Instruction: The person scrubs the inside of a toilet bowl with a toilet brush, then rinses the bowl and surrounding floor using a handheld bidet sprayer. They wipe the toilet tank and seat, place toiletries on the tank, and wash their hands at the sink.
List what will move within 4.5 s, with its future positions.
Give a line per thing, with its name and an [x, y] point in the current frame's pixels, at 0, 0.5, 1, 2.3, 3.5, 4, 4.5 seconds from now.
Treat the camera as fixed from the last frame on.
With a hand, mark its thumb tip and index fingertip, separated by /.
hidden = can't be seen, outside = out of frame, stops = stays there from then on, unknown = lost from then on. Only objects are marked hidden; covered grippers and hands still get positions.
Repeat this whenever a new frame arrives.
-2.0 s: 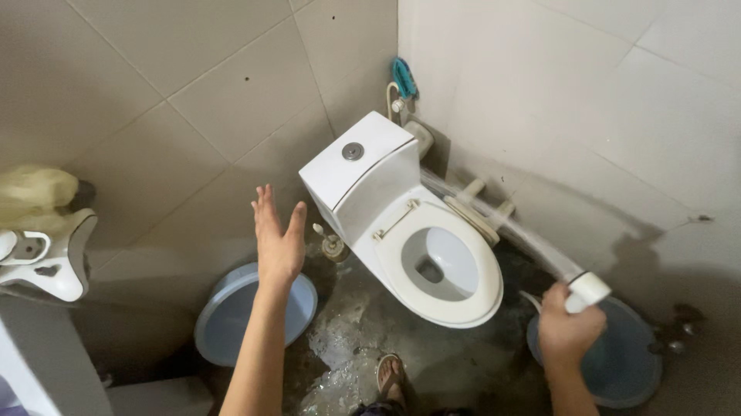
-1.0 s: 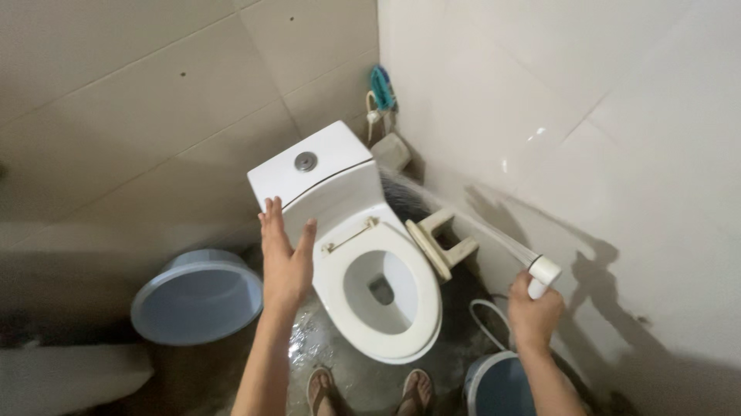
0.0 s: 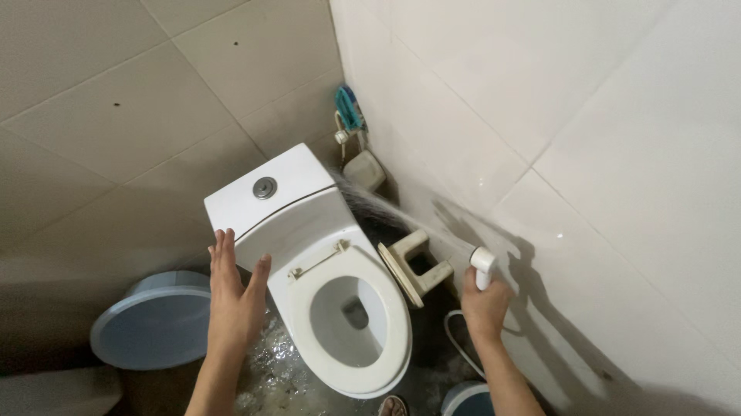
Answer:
white handheld bidet sprayer: [483, 275] [482, 259] [466, 256] [439, 252] [408, 267] [413, 271] [390, 277]
left hand: [270, 258]/[226, 232] [251, 267]/[205, 246] [209, 294]/[159, 278] [266, 264]/[234, 250] [331, 199]/[319, 181] [313, 222]/[296, 205] [272, 219]/[290, 217]
right hand: [471, 265]/[473, 284] [468, 253]/[469, 270] [455, 248]/[458, 266] [425, 245]/[428, 259] [393, 258]/[395, 262] [394, 259]/[397, 261] [377, 270]/[383, 265]

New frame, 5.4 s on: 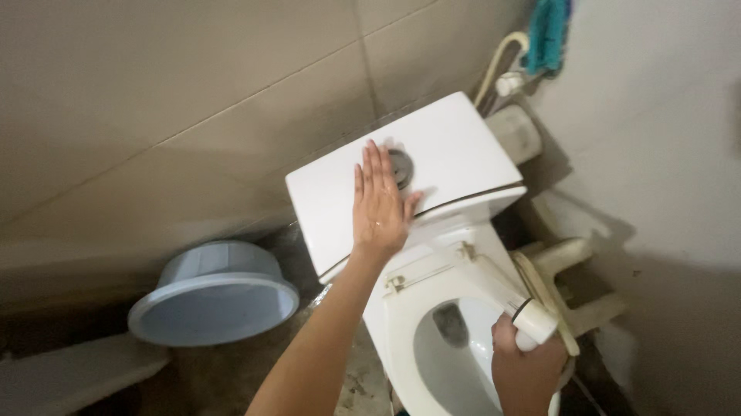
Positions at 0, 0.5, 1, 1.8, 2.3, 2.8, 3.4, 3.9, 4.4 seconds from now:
white handheld bidet sprayer: [528, 335] [622, 368] [614, 360] [689, 363] [606, 382] [577, 385] [570, 392] [595, 403] [600, 383]
left hand: [421, 188]/[383, 146] [548, 178]/[542, 137] [436, 244]/[428, 198] [350, 246]/[305, 226] [398, 184]/[362, 155] [404, 202]/[366, 165] [410, 187]/[365, 150] [297, 212]/[267, 208] [284, 289]/[250, 288]
right hand: [506, 319]/[506, 320] [591, 342]/[584, 351] [584, 335]/[575, 344] [649, 335]/[630, 359] [573, 350]/[573, 361] [551, 357]/[541, 378] [548, 363]/[538, 375] [556, 364]/[551, 369] [573, 347]/[557, 371]

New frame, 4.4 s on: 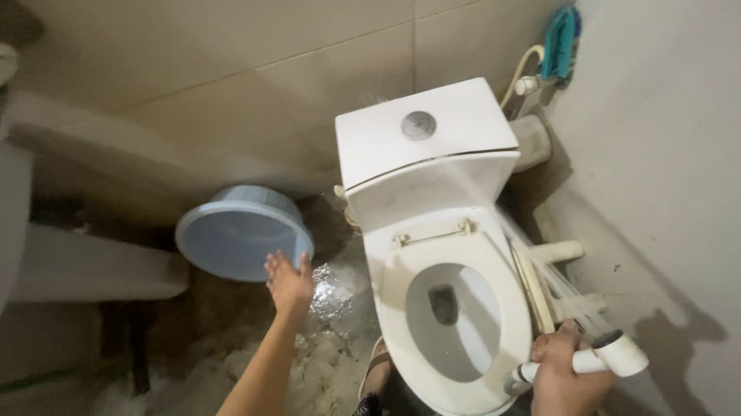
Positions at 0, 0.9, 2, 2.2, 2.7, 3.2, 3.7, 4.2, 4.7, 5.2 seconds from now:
white handheld bidet sprayer: [587, 361] outside outside outside outside [426, 406] [439, 357] [445, 363] [447, 356] [442, 354]
left hand: [305, 254]/[276, 251] [210, 358]/[177, 316] [246, 399]/[224, 348] [276, 398]/[255, 345] outside outside/[419, 410] [439, 378]/[420, 362] [442, 373]/[442, 389] [439, 361]/[449, 385] [435, 360]/[445, 383]
right hand: [565, 325]/[547, 347] outside outside outside outside [397, 410]/[427, 407] [483, 364]/[478, 361] [471, 315]/[463, 322] [458, 302]/[454, 317] [445, 316]/[438, 317]

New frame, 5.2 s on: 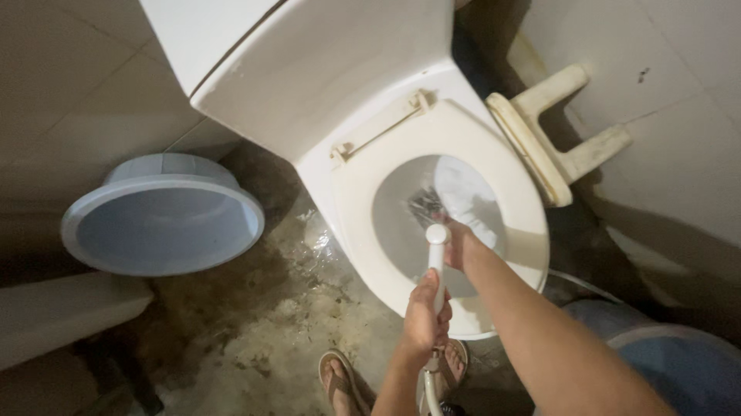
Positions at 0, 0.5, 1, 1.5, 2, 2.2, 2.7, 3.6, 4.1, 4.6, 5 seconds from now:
white handheld bidet sprayer: [437, 261] [449, 254] outside outside outside outside outside hidden hidden hidden hidden
left hand: [428, 272]/[447, 297] [453, 275]/[446, 281] outside outside outside outside [733, 398]/outside outside outside outside outside
right hand: [440, 214]/[432, 218] [465, 291]/[454, 282] [600, 372]/[583, 363] outside outside outside outside outside outside outside outside

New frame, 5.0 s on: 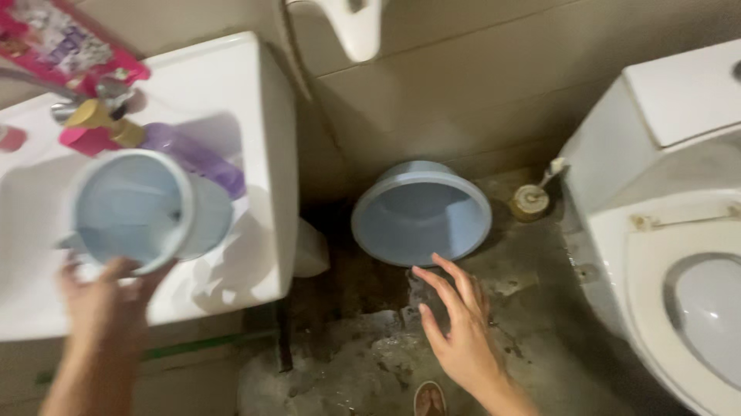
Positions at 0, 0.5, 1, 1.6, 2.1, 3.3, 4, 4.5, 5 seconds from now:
light blue plastic mug: [145, 213] [264, 132] [230, 173] [94, 282] [115, 265] [63, 216] stops
pink shampoo bottle: [93, 140] [93, 140] [93, 140] [93, 140] [93, 140] [101, 148] outside outside outside
left hand: [134, 268]/[92, 260] [299, 214]/[279, 220] [263, 248]/[252, 242] [77, 318]/[60, 333] [106, 282]/[77, 309] [170, 173]/[136, 136] [19, 92]/outside outside outside
right hand: [423, 309]/[420, 272] [620, 305]/[618, 263] [669, 251]/[670, 187] [344, 288]/[319, 240] [223, 262]/[199, 214] [159, 133]/[143, 94] [125, 121]/[136, 87] [197, 67]/outside [599, 113]/[659, 39]

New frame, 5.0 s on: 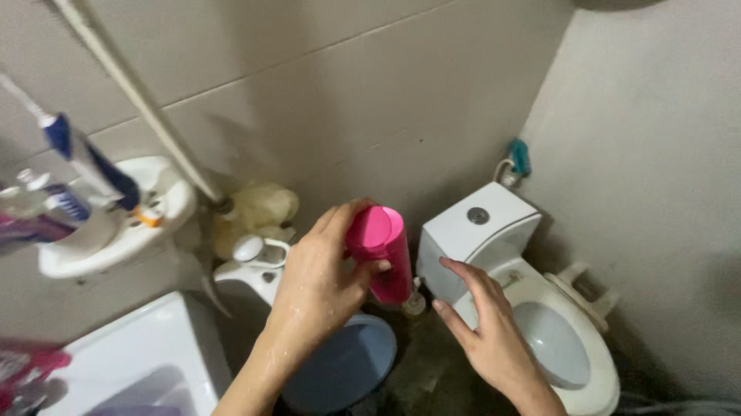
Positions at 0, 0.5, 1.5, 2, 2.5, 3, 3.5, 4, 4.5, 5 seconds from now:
pink shampoo bottle: [383, 254] [492, 201] [521, 166] [511, 166] stops
purple pump bottle with gold top: [133, 410] [133, 410] [133, 410] [133, 410] [133, 410] [133, 410] [133, 410] [130, 405] [137, 379] [420, 335]
left hand: [383, 267]/[367, 206] [490, 209]/[486, 174] [518, 171]/[519, 148] [511, 174]/[513, 147] [441, 210]/[432, 161] [250, 339]/[202, 304] outside/[61, 386] [107, 405]/[92, 389] [122, 387]/[105, 356] [400, 344]/[396, 292]
right hand: [439, 305]/[448, 263] [604, 285]/[615, 262] [612, 242]/[627, 237] [627, 247]/[640, 240] [556, 224]/[559, 199] [369, 294]/[356, 265] [240, 383]/[229, 352] [210, 391]/[203, 354] [267, 355]/[260, 320] [424, 374]/[411, 296]

